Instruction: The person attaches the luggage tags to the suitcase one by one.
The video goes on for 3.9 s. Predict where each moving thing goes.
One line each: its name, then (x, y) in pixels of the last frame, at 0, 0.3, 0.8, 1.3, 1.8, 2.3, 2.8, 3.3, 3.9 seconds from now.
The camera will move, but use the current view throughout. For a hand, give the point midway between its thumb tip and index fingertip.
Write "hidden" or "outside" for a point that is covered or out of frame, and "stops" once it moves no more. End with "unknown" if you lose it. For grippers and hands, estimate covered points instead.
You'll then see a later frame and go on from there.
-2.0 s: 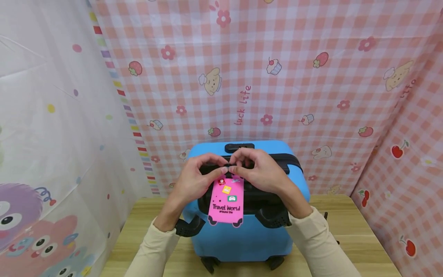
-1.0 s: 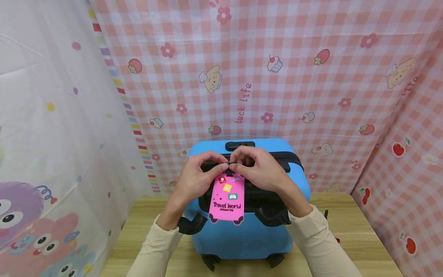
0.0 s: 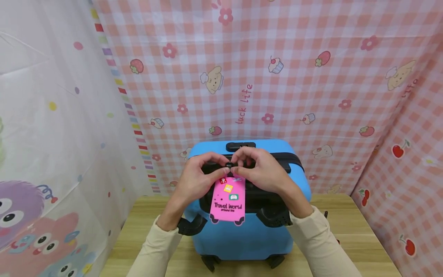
left hand: (228, 165) (228, 163) (217, 162) (213, 165) (212, 166) unknown
right hand: (231, 166) (231, 164) (230, 164) (236, 163) (254, 160) (265, 160) (293, 159) (319, 175) (329, 202)

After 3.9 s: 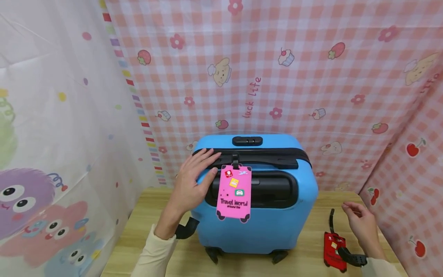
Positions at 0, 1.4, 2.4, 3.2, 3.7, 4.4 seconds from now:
red luggage tag: (335, 252) (333, 250) (338, 259) (329, 257) (323, 235) (332, 202)
right hand: (336, 200) (329, 229) (321, 237) (321, 236) (321, 218) (335, 186)

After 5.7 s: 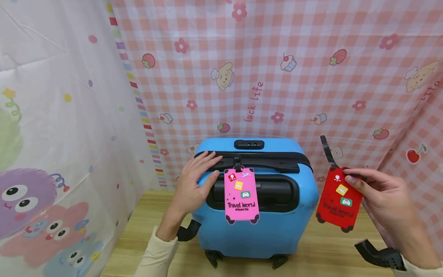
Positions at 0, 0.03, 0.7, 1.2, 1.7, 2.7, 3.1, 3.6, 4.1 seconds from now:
red luggage tag: (340, 199) (339, 201) (326, 218) (320, 229) (308, 220) (288, 208) (277, 204) (273, 202) (273, 201)
right hand: (339, 174) (338, 174) (318, 186) (308, 193) (296, 187) (280, 179) (268, 177) (265, 174) (265, 174)

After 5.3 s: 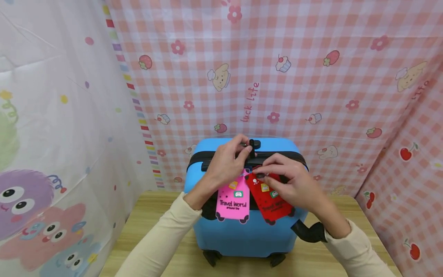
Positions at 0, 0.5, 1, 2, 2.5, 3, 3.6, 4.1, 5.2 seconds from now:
red luggage tag: (269, 195) (267, 196) (260, 193) stops
left hand: (249, 148) (250, 149) (250, 149) (251, 152) (251, 152) (251, 154) (251, 155) (251, 153) (256, 155)
right hand: (255, 176) (254, 173) (253, 164) (258, 154) stops

